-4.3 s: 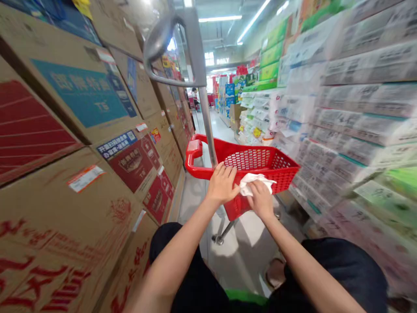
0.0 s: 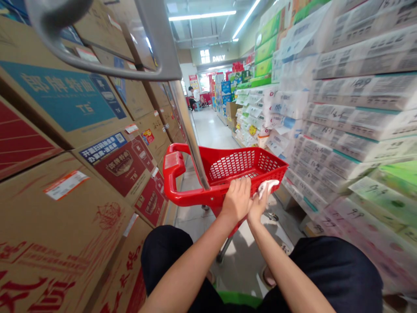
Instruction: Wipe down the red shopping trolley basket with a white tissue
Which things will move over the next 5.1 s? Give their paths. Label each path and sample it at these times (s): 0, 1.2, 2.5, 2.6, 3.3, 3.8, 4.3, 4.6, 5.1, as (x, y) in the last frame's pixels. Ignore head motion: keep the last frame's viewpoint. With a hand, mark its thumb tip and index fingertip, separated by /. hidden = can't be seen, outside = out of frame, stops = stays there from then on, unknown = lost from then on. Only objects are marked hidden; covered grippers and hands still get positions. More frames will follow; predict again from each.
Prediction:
red shopping trolley: (228, 180) (228, 179) (225, 180) (224, 179) (226, 179) (226, 179) (220, 181) (218, 179) (216, 178)
white tissue: hidden hidden hidden hidden (257, 178) (276, 173) (252, 181) (267, 183) (234, 198)
left hand: (251, 196)/(248, 178) (253, 195)/(249, 177) (247, 195)/(244, 176) (244, 194)/(242, 175) (244, 198)/(245, 180) (240, 199)/(242, 180) (223, 197)/(228, 182) (216, 189)/(220, 179) (225, 190)/(223, 176)

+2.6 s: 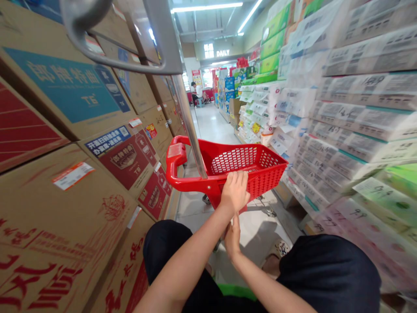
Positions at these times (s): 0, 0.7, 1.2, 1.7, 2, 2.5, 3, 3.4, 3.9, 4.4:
red shopping trolley: (228, 176) (230, 175) (229, 176) (223, 177) (221, 175) (220, 174) (218, 176) (221, 172) (227, 171) (225, 177)
white tissue: hidden (261, 176) (280, 171) (256, 178) (271, 181) (238, 194) (252, 196) (232, 205) (244, 199) (238, 194)
left hand: (247, 191)/(246, 172) (248, 195)/(249, 177) (243, 196)/(246, 177) (226, 193)/(232, 179) (220, 185)/(223, 175) (228, 187)/(226, 172) (220, 188)/(222, 173) (228, 184)/(227, 173) (237, 196)/(233, 178) (224, 197)/(222, 181)

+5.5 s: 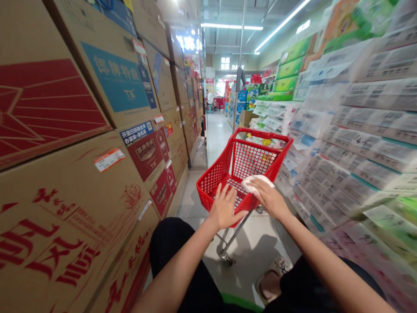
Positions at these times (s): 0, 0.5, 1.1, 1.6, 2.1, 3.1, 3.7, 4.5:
red shopping trolley: (242, 180) (241, 179) (244, 178) (250, 180) (256, 181) (260, 182) (265, 184) (263, 183)
white tissue: (257, 183) (242, 195) (245, 190) (252, 187) (253, 190) (296, 179) (266, 191) (297, 180)
left hand: (246, 212)/(239, 192) (240, 211)/(235, 185) (229, 199)/(227, 179) (223, 194)/(222, 176) (230, 197)/(231, 180) (228, 204)/(234, 190) (233, 206)/(238, 192) (242, 213)/(244, 196)
right hand: (254, 195)/(246, 184) (232, 206)/(231, 205) (240, 192)/(242, 185) (242, 198)/(228, 189) (238, 201)/(234, 187) (281, 187)/(275, 177) (253, 200)/(248, 188) (290, 188)/(304, 178)

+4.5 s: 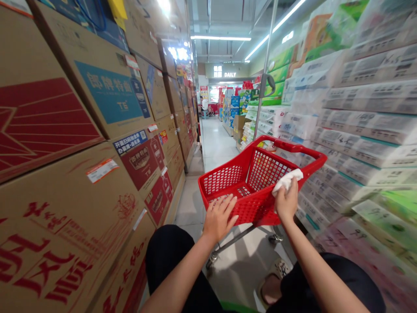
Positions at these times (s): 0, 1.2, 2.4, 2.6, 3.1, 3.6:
red shopping trolley: (255, 184) (241, 181) stops
white tissue: (287, 180) (285, 169) (252, 187) (246, 200) (263, 208) (255, 207)
left hand: (236, 215)/(238, 198) (238, 221)/(237, 200) (227, 212)/(222, 183) (232, 209)/(226, 182) (227, 211)/(229, 191) (239, 217)/(242, 193)
right hand: (282, 188)/(294, 177) (274, 168)/(271, 163) (253, 194)/(247, 184) (240, 209)/(234, 198) (261, 212)/(255, 202) (243, 213)/(239, 200)

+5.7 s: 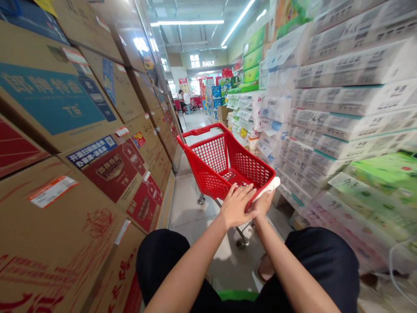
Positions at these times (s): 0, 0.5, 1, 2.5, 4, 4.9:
red shopping trolley: (227, 171) (221, 171) (218, 172) (218, 175) (224, 178) (225, 177)
white tissue: hidden hidden (257, 190) (263, 183) (243, 177) (255, 179)
left hand: (260, 213)/(259, 190) (254, 216)/(255, 194) (253, 216)/(253, 194) (242, 194)/(240, 171) (225, 188)/(229, 172) (220, 189)/(224, 171)

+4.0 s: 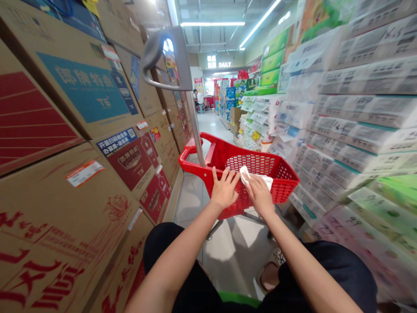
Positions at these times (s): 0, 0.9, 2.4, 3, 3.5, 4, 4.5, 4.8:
white tissue: (255, 180) (267, 184) (242, 179) (237, 175) (276, 188) (274, 185) (273, 182) (266, 182)
left hand: (236, 190)/(241, 174) (231, 190)/(237, 173) (213, 187)/(217, 167) (220, 188)/(228, 168) (230, 189)/(232, 172) (240, 196)/(243, 179) (245, 198)/(248, 180) (246, 198)/(247, 180)
right hand: (249, 186)/(245, 173) (266, 191)/(262, 177) (238, 185)/(232, 173) (232, 188)/(226, 172) (267, 193)/(263, 180) (279, 185)/(281, 169) (281, 183)/(275, 169) (267, 196)/(261, 181)

